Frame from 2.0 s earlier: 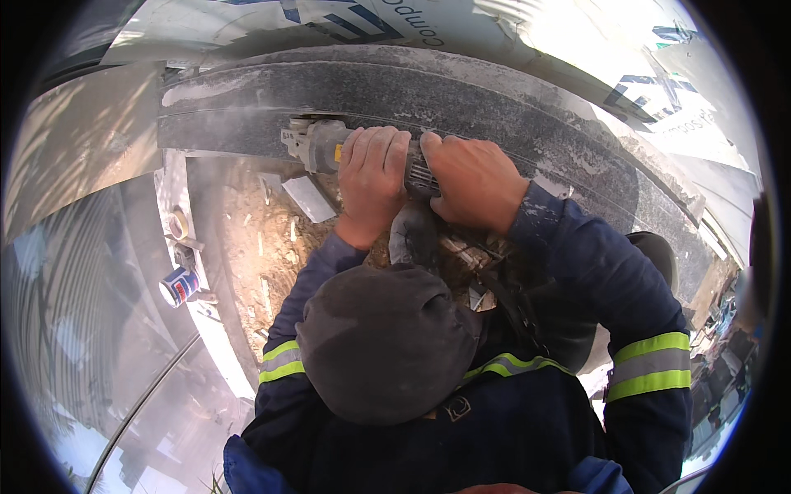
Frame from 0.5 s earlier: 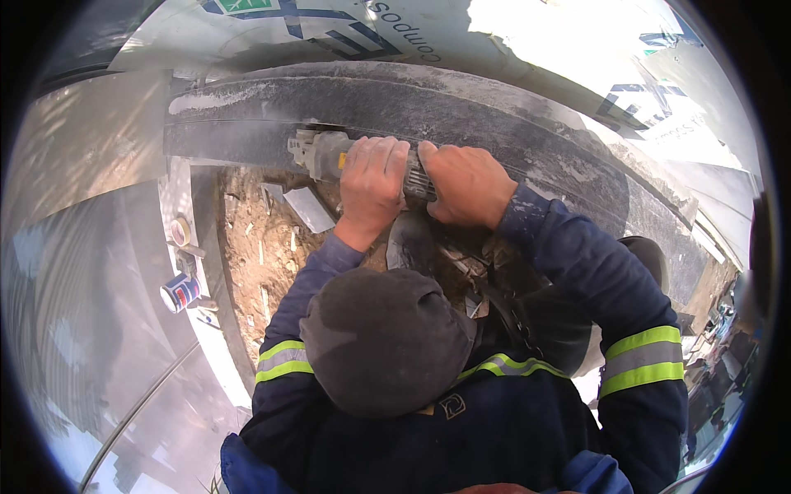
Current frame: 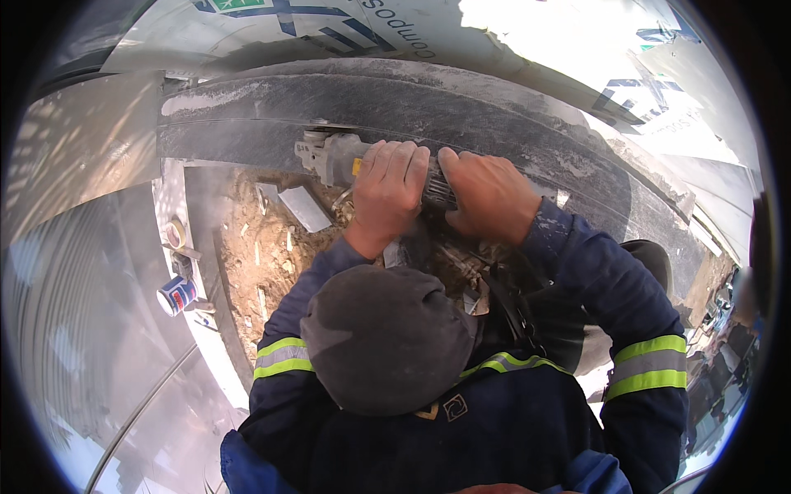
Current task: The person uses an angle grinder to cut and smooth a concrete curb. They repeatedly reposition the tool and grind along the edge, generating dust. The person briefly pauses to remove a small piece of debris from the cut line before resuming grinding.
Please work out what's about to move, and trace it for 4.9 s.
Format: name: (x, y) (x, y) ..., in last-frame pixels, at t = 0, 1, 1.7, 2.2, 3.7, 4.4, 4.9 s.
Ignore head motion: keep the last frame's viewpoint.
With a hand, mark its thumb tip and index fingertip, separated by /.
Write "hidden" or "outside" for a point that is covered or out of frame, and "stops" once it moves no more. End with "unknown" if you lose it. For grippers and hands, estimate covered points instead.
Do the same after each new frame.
grey angle grinder: (360, 165) (363, 167) (365, 167) (362, 162) (376, 166) (384, 168) (399, 176)
left hand: (416, 171)/(422, 148) (420, 173)/(426, 152) (424, 177)/(431, 153) (420, 168)/(428, 146) (440, 172)/(443, 153) (448, 175)/(453, 157) (458, 183)/(470, 164)
right hand: (458, 203)/(455, 171) (463, 206)/(459, 173) (465, 206)/(459, 173) (457, 202)/(451, 164) (473, 206)/(470, 171) (483, 210)/(479, 174) (495, 222)/(495, 185)

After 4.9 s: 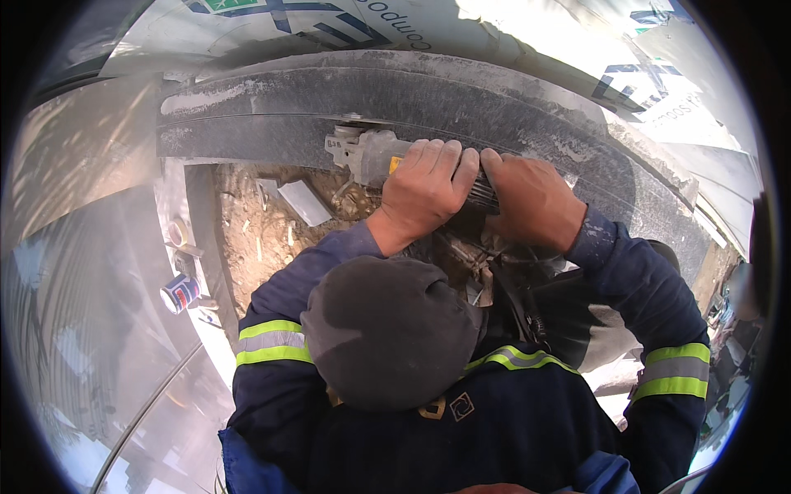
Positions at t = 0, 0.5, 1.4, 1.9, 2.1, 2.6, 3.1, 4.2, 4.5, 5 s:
grey angle grinder: (394, 164) (373, 154) (402, 167) (388, 161) (408, 168) (395, 163) (387, 157) (410, 166) (395, 159) (404, 162)
left hand: (454, 169)/(466, 150) (432, 162)/(442, 141) (468, 173)/(474, 154) (448, 168)/(461, 148) (471, 175)/(482, 156) (463, 169)/(468, 152) (444, 166)/(459, 145) (475, 175)/(484, 155) (461, 168)/(469, 149) (470, 172)/(477, 152)
right hand: (494, 209)/(492, 171) (474, 196)/(469, 158) (499, 211)/(498, 169) (489, 204)/(484, 163) (505, 214)/(503, 171) (498, 206)/(493, 167) (486, 200)/(481, 160) (509, 212)/(506, 171) (496, 204)/(493, 164) (502, 206)/(499, 166)

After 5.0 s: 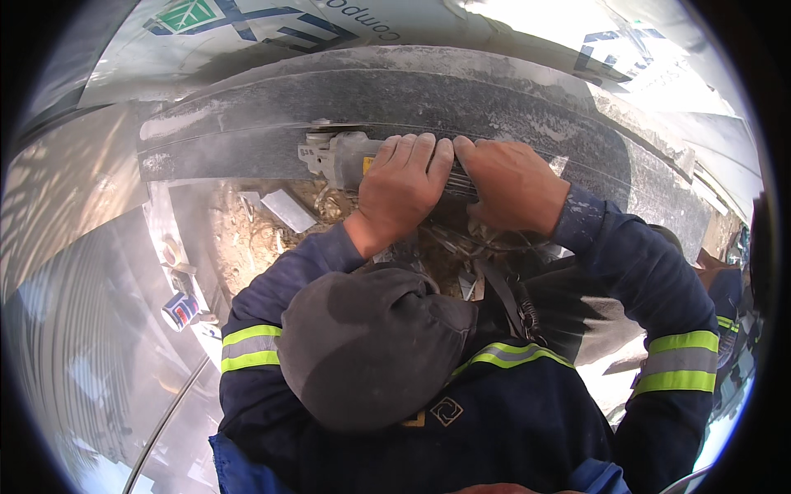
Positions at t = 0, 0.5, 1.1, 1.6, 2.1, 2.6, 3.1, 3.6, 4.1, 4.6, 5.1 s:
grey angle grinder: (368, 164) (398, 172) (379, 166) (368, 163) (384, 169) (397, 171) (381, 167) (383, 166) (397, 170) (413, 172) (395, 167)
left hand: (438, 165)/(442, 144) (464, 176)/(475, 153) (441, 171)/(453, 145) (434, 166)/(442, 142) (453, 172)/(462, 149) (457, 181)/(477, 149) (445, 170)/(454, 146) (446, 172)/(459, 144) (463, 175)/(475, 149) (480, 179)/(491, 153) (461, 173)/(468, 150)
right hand: (477, 197)/(469, 155) (506, 215)/(502, 170) (490, 199)/(481, 162) (481, 195)/(469, 161) (499, 205)/(489, 167) (511, 207)/(503, 172) (494, 199)/(483, 167) (494, 198)/(486, 166) (510, 203)/(502, 168) (523, 208)/(517, 174) (505, 201)/(496, 167)

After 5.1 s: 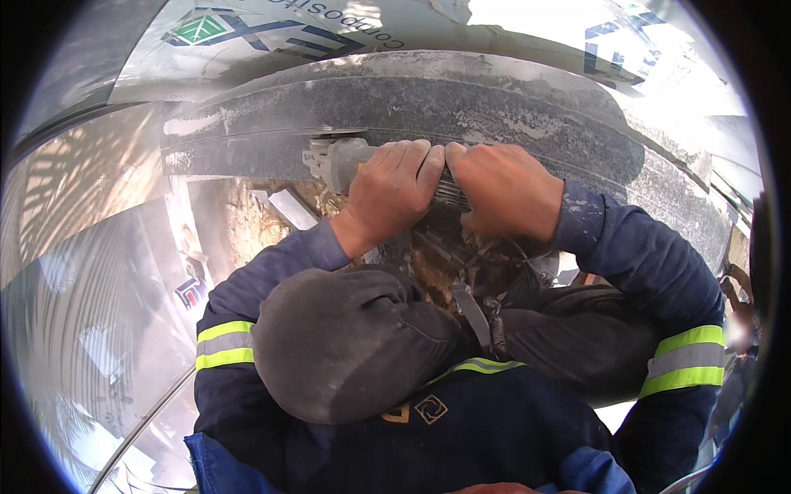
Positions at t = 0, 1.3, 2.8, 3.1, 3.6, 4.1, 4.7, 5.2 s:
grey angle grinder: (362, 168) (373, 175) (390, 173) (378, 167) (387, 169) (399, 168) (401, 172) (381, 161)
left hand: (430, 174)/(435, 150) (441, 182)/(448, 157) (460, 183)/(470, 154) (446, 178)/(455, 150) (454, 181)/(464, 153) (462, 181)/(475, 154) (455, 189)/(455, 148) (444, 171)/(449, 146)
right hand: (478, 203)/(468, 167) (491, 214)/(484, 181) (508, 213)/(501, 175) (494, 206)/(486, 171) (500, 208)/(494, 173) (506, 217)/(499, 173) (479, 214)/(470, 182) (482, 205)/(476, 157)

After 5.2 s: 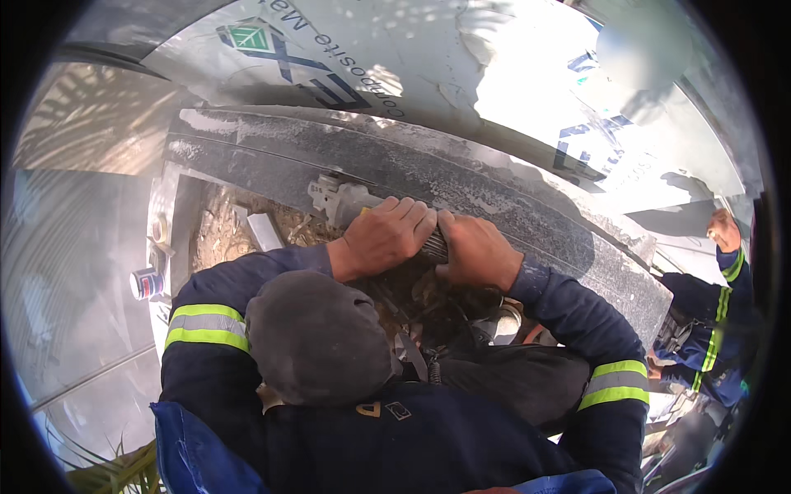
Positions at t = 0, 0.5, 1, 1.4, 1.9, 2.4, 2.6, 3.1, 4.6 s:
grey angle grinder: (366, 212) (364, 123) (291, 156) (288, 159) (281, 159) (272, 158) (290, 145) (308, 156) (467, 224)
flat narrow pale strip: (159, 246) (159, 246) (143, 258) (158, 296) hidden hidden hidden hidden hidden
left hand: (414, 232)/(424, 213) (324, 201)/(314, 193) (165, 259)/(168, 263) (109, 222)/(110, 221) unknown
right hand: (438, 267)/(442, 227) (413, 197)/(416, 158) (330, 208)/(333, 169) (343, 216)/(352, 185) (337, 198)/(354, 167) (332, 197)/(352, 162) (347, 212)/(366, 178) (363, 219)/(374, 184) (517, 403)/(553, 337)

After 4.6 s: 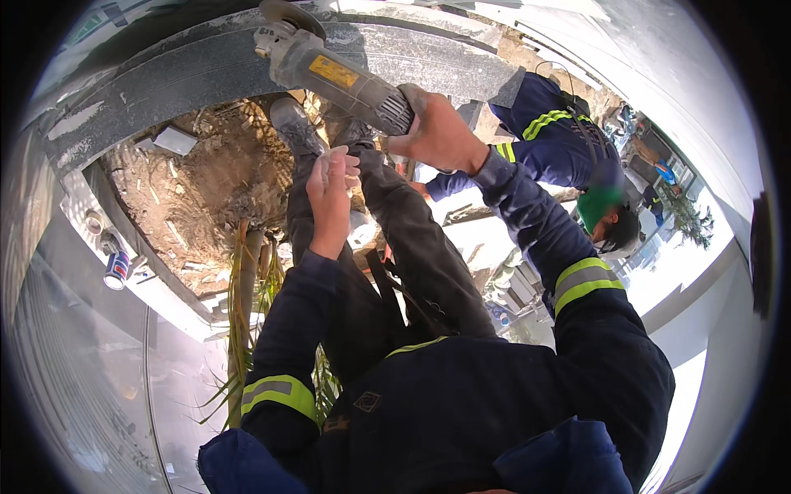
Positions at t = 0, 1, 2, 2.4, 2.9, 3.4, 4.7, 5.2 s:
grey angle grinder: (334, 74) (147, 227) (156, 239) (178, 229) (275, 102) (281, 83) (271, 80) (268, 80)
left hand: (331, 153)/(344, 148) (135, 213)/(153, 203) (143, 228)/(159, 217) (170, 214)/(188, 201) (278, 91)/(281, 87) (288, 70)/(290, 65) (269, 71)/(268, 66) (267, 68)/(269, 64)
right hand: (388, 142)/(396, 110) (297, 226)/(289, 176) (523, 223)/(544, 197) (539, 203)/(555, 175) (349, 125)/(319, 76) (337, 91)/(308, 68) (327, 88)/(295, 72) (327, 88)/(296, 71)

